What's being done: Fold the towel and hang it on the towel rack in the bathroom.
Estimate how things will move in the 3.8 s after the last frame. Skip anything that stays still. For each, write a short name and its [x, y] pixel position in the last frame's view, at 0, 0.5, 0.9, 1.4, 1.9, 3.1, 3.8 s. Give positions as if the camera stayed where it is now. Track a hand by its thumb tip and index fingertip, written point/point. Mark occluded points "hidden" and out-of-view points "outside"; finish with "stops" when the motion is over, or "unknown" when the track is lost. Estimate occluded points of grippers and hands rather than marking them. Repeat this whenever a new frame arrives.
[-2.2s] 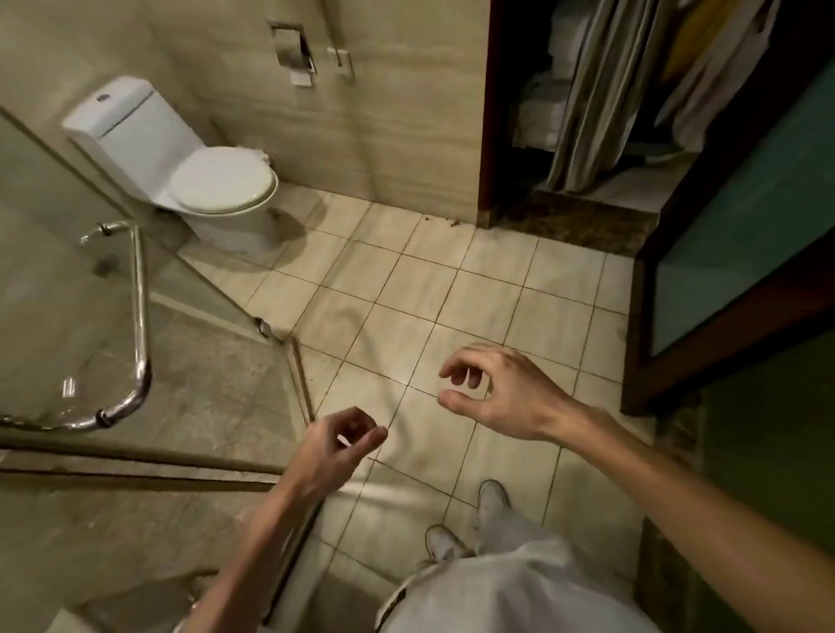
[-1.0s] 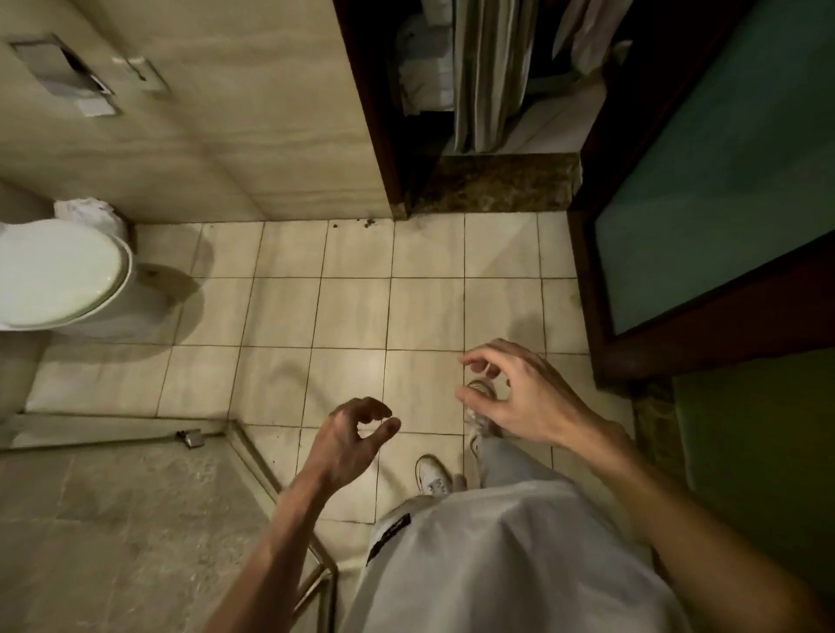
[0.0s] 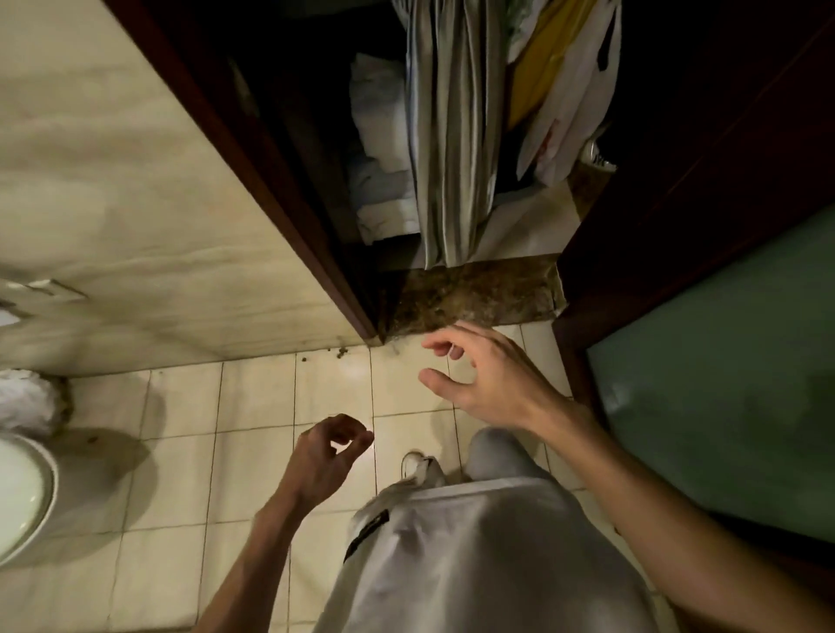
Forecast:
left hand: [370, 434]/[366, 441] [519, 124]/[513, 133] outside outside outside outside outside
right hand: [423, 371]/[424, 345] [534, 211]/[534, 202] outside outside outside outside outside

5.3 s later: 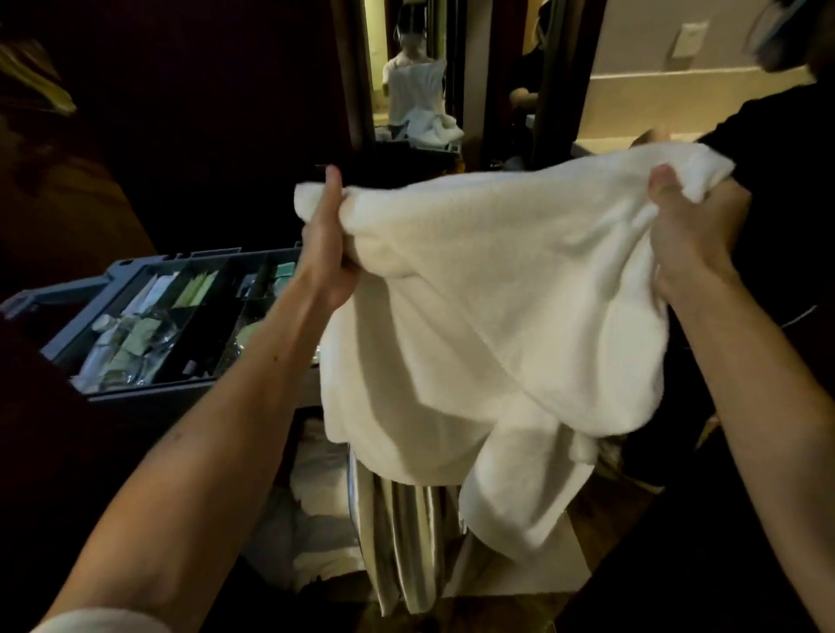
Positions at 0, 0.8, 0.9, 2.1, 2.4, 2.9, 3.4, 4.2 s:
large white towel with blue flower logo: [502, 320] [466, 296] [466, 279] [493, 280] [496, 281] [507, 303] [497, 291] [492, 295]
left hand: [339, 168]/[375, 194] [374, 193]/[372, 204] [388, 153]/[392, 169] [339, 199]/[346, 198] [333, 215]/[336, 222] [457, 267]/[459, 298] [509, 174]/[506, 205] [396, 243]/[388, 225]
right hand: [665, 159]/[686, 157] [530, 184]/[541, 195] [548, 158]/[560, 169] [586, 126]/[607, 148] [601, 120]/[627, 137] [545, 171]/[550, 190] [487, 225]/[527, 215] [644, 166]/[655, 191]

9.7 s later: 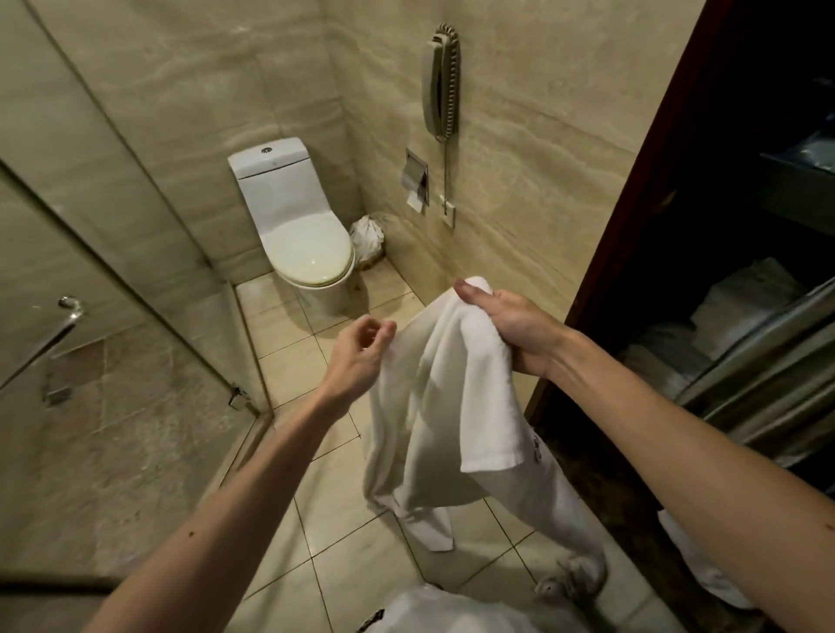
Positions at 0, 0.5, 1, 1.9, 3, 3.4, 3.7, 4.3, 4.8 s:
large white towel with blue flower logo: [450, 405] [467, 407] [462, 419] [427, 425] [465, 392] [445, 393] [438, 379] [425, 416] [437, 417]
left hand: [392, 322]/[394, 341] [456, 351]/[467, 368] [445, 316]/[450, 359] [423, 248]/[419, 312] [405, 401]/[402, 395] [336, 369]/[324, 383] [330, 317]/[328, 351] [430, 282]/[449, 325] [430, 359]/[417, 378]
right hand: [451, 289]/[441, 326] [470, 262]/[456, 289] [500, 277]/[491, 304] [432, 346]/[432, 356] [541, 247]/[570, 282] [618, 184]/[638, 221] [586, 232]/[596, 272] [395, 337]/[416, 357] [443, 305]/[457, 343]

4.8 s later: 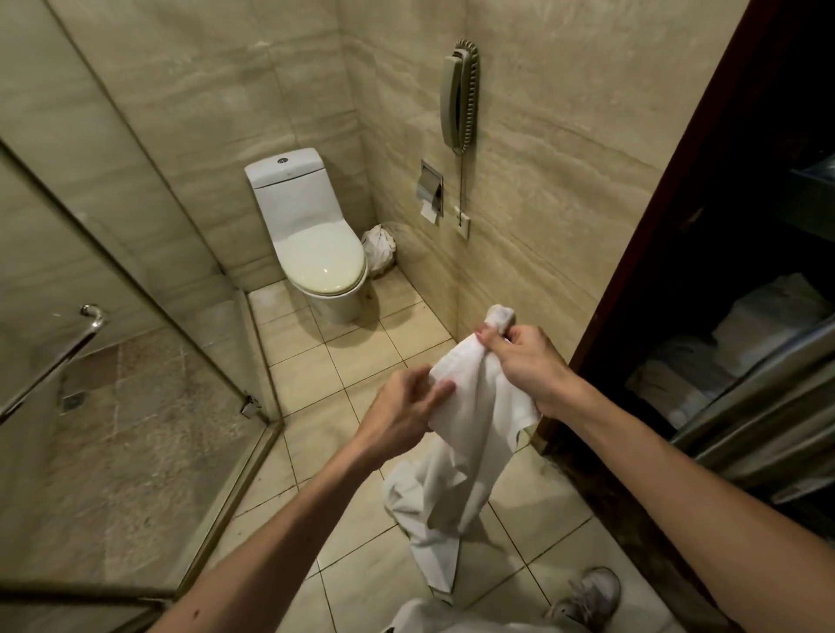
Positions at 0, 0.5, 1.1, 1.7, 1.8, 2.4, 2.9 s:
large white towel with blue flower logo: [463, 437] [453, 447] [459, 458] [455, 425] [447, 418] [421, 395] [416, 373]
left hand: [456, 378]/[441, 397] [446, 330]/[451, 351] [477, 350]/[485, 365] [421, 306]/[431, 328] [407, 286]/[416, 310] [406, 248]/[410, 273] [346, 212]/[334, 251]
right hand: [469, 322]/[483, 362] [497, 334]/[478, 352] [496, 327]/[480, 338] [487, 324]/[494, 354] [490, 335]/[514, 341] [436, 397]/[426, 356] [500, 385]/[514, 383]

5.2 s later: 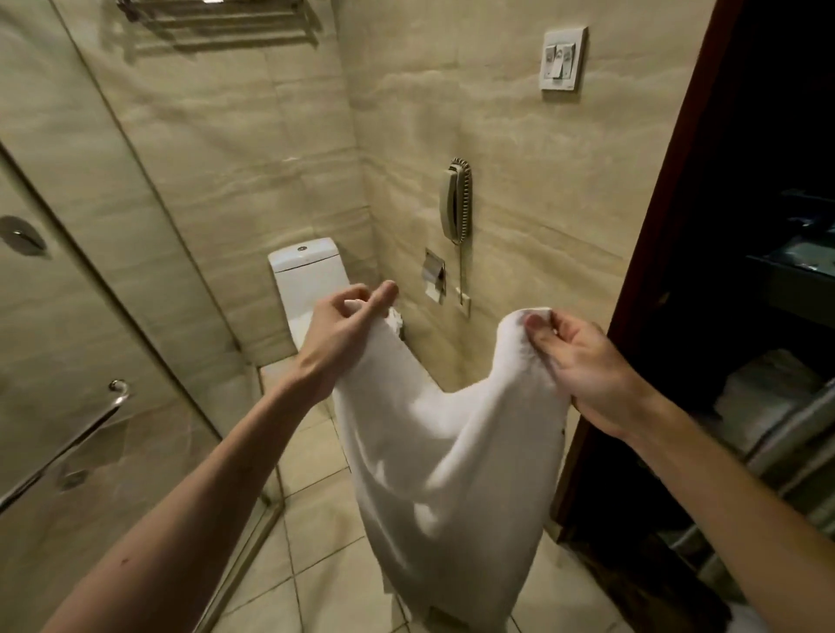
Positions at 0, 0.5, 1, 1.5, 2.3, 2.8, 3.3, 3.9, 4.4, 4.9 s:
large white towel with blue flower logo: [454, 470] [471, 489] [440, 513] [478, 502] [482, 511] [493, 510] [488, 504] [485, 503] [455, 495] [471, 499]
left hand: [395, 281]/[387, 318] [498, 367]/[487, 395] [436, 324]/[456, 361] [412, 443]/[476, 488] [471, 443]/[471, 430] [480, 478]/[465, 475] [471, 459]/[484, 472] [422, 422]/[435, 434] [416, 465]/[429, 463] [382, 493]/[397, 482]
right hand: [529, 318]/[506, 329] [528, 373]/[511, 350] [443, 485]/[432, 467] [498, 392]/[463, 416] [514, 463]/[476, 465] [480, 453]/[489, 452] [497, 451]/[488, 436] [554, 433]/[545, 437] [518, 431]/[492, 440] [537, 388]/[517, 404]

